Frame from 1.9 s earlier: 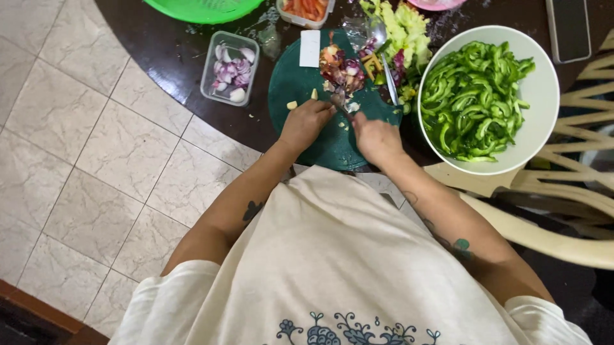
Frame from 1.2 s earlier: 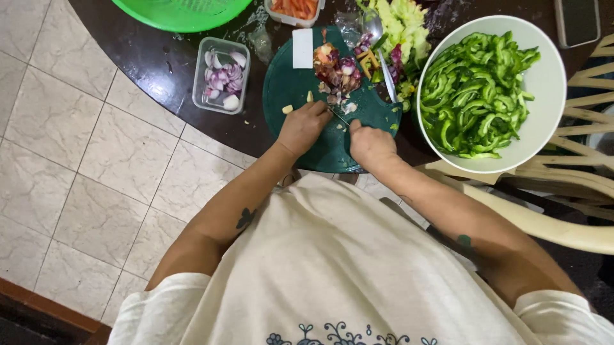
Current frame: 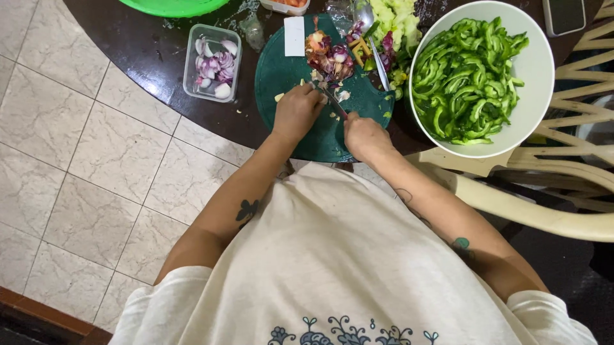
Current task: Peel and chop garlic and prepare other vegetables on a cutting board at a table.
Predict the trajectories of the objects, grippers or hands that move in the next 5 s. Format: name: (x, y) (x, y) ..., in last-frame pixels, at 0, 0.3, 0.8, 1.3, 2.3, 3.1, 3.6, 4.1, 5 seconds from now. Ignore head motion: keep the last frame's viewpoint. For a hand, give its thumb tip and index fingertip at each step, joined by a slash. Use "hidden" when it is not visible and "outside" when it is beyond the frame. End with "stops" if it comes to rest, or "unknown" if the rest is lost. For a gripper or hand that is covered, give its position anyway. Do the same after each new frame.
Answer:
garlic clove: hidden (321, 84) (320, 87) (322, 87) (325, 89) (326, 68) (321, 57) (325, 61) (317, 68)
left hand: (324, 101)/(316, 101) (320, 101)/(318, 96) (322, 104)/(320, 101) (323, 103)/(322, 102) (327, 92)/(323, 81) (320, 77)/(319, 59) (318, 58)/(317, 42) (321, 59)/(322, 58) (315, 67)/(316, 65)
right hand: (346, 122)/(352, 124) (348, 122)/(354, 124) (350, 125)/(352, 125) (346, 123)/(351, 126) (339, 91)/(346, 78) (331, 67)/(330, 66) (334, 70)/(335, 62) (327, 67)/(332, 58) (319, 74)/(326, 67)

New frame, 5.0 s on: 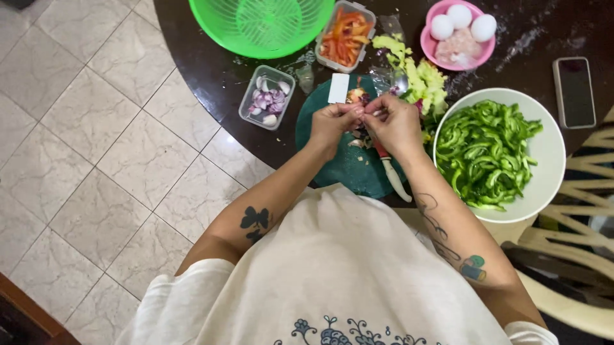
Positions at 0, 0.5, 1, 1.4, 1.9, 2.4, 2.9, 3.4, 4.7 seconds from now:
knife with red and white handle: (382, 152) (382, 152) (382, 152) (382, 152) (382, 152) (382, 152) (382, 152) hidden (390, 133)
garlic clove: (361, 111) (350, 110) (364, 109) (370, 115) (370, 111) (374, 112) (360, 119) (343, 124) hidden
left hand: (358, 109)/(359, 108) (351, 109)/(351, 101) (361, 114)/(362, 105) (366, 115)/(369, 109) (369, 115)/(372, 104) (367, 111)/(373, 104) (355, 116)/(360, 113) (330, 132)/(332, 127) (341, 134)/(345, 129)
right hand: (363, 116)/(370, 111) (355, 136)/(360, 130) (368, 112)/(369, 112) (374, 118)/(376, 119) (375, 110)/(375, 112) (378, 112)/(379, 114) (390, 110)/(386, 106) (350, 130)/(353, 124) (395, 135)/(393, 134)

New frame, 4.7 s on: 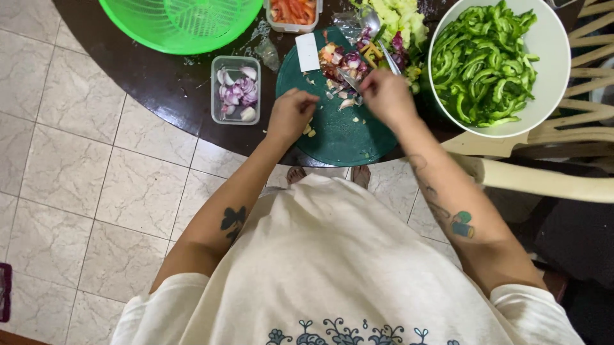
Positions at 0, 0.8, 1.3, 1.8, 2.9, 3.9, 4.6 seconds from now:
knife with red and white handle: (359, 89) (391, 111) stops
garlic clove: (346, 103) (352, 84) (324, 70) (328, 74) (332, 78) stops
left hand: (313, 106)/(315, 100) (342, 92)/(346, 85) (320, 75)/(326, 73) (326, 79)/(329, 74) (329, 82)/(333, 73) (332, 87)/(333, 75) (331, 79)/(334, 69)
right hand: (368, 87)/(366, 87) (351, 87)/(350, 83) (339, 81)/(342, 71) (335, 82)/(337, 74) (341, 85)/(342, 84) (336, 82)/(341, 81) (354, 68)/(351, 67)

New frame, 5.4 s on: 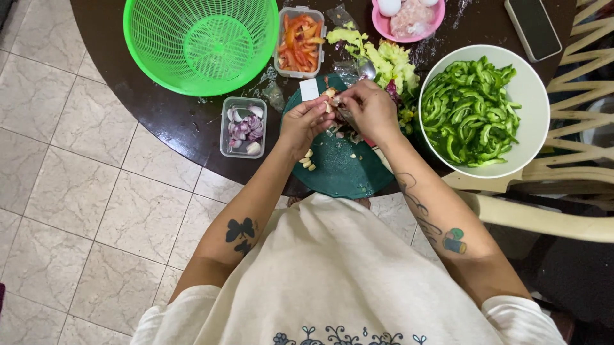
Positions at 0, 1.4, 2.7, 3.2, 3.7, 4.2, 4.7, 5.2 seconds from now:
knife with red and white handle: (370, 143) (370, 143) (342, 138) (323, 148) stops
garlic clove: (327, 106) (337, 108) (323, 131) stops
peeled garlic clove: hidden hidden (305, 146) (302, 139) (302, 136) (306, 137) (306, 134) (306, 132)
left hand: (322, 106)/(326, 100) (329, 110)/(333, 101) (300, 149)/(299, 137) (304, 146)/(303, 145) (304, 145)/(304, 143) stops
right hand: (345, 100)/(345, 97) (341, 107)/(343, 108) (344, 140)/(350, 137) (328, 150)/(333, 150) (333, 150)/(334, 149) stops

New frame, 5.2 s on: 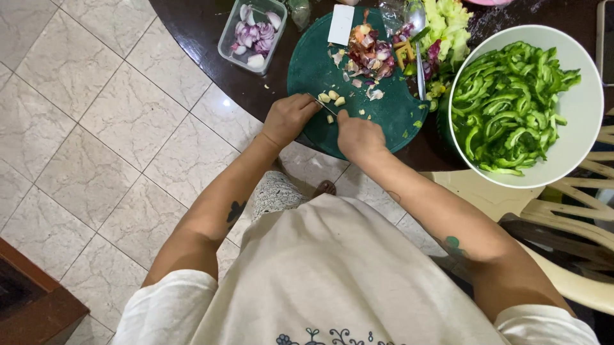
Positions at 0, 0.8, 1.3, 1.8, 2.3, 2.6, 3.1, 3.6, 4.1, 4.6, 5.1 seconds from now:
knife with red and white handle: (337, 116) (340, 119) (338, 120) (357, 116) (351, 112) (351, 113) (352, 115) (351, 115) (374, 116) (343, 113) (344, 117)
left hand: (315, 110)/(317, 106) (316, 113)/(315, 111) (311, 115)/(315, 112) (333, 97)/(328, 95) (329, 100)/(332, 99) (329, 100)/(329, 100) (328, 101)/(328, 103) (330, 102)/(324, 103) (346, 92)/(343, 88) (323, 109)/(316, 111) (318, 113)/(323, 109)
right hand: (348, 129)/(347, 125) (341, 124)/(349, 125) (342, 126)/(348, 127) (358, 123)/(363, 125) (357, 124)/(359, 122) (357, 124)/(358, 123) (353, 119)/(359, 122) (351, 120)/(356, 123) (373, 121)/(379, 123) (344, 119)/(352, 121) (347, 123)/(353, 124)

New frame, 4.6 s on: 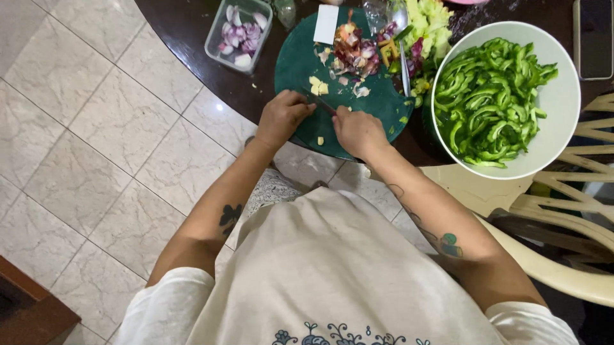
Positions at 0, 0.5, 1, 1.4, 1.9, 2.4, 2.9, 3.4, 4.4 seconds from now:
garlic clove: (326, 95) (320, 99) (314, 104) (311, 105) (313, 105) (313, 103) (313, 102) hidden hidden
peeled garlic clove: (320, 141) (320, 141) (320, 141) (320, 141) (320, 141) (320, 141) (320, 141) (325, 141) (320, 107)
left hand: (314, 108)/(307, 111) (309, 112)/(314, 109) (311, 113)/(311, 111) (310, 113)/(311, 111) (310, 113)/(311, 111) (309, 115)/(310, 112) (309, 112)/(311, 110) (325, 147)/(329, 139) (317, 117)/(319, 114)

